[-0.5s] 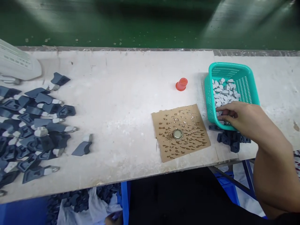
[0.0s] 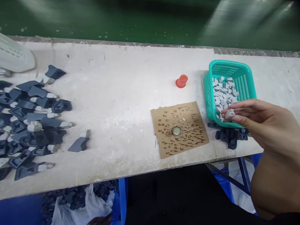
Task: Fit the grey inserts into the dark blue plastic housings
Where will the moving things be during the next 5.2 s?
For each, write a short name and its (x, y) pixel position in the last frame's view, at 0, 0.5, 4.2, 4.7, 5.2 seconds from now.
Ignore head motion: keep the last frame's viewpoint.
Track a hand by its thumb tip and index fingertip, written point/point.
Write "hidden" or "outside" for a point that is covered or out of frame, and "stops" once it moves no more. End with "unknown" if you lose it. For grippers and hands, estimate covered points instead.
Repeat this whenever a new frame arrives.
small grey plastic insert: (230, 114) (198, 130) (85, 134) stops
dark blue plastic housing: hidden (122, 179) (79, 145) stops
small grey plastic insert: hidden hidden (225, 106) (225, 112) (197, 128)
right hand: (228, 117)/(228, 110) (197, 133)/(198, 125) (225, 109)/(226, 104) (225, 113)/(224, 110) (197, 131)/(201, 124)

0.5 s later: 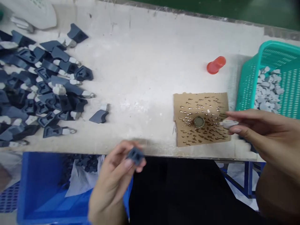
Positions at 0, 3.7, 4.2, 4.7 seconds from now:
small grey plastic insert: (229, 123) (105, 106) stops
dark blue plastic housing: (135, 156) (99, 116) stops
small grey plastic insert: hidden (266, 102) (277, 106) (229, 120)
right hand: (229, 126)/(230, 117) (267, 105)/(266, 99) (280, 106)/(273, 104) (230, 123)/(236, 116)

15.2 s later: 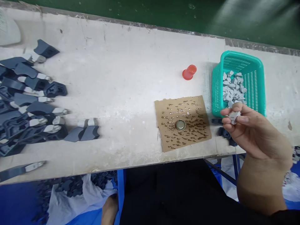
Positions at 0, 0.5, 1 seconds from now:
small grey plastic insert: (234, 116) (231, 121) (210, 125)
right hand: (232, 117)/(235, 113) (236, 124)/(231, 117) (207, 130)/(209, 120)

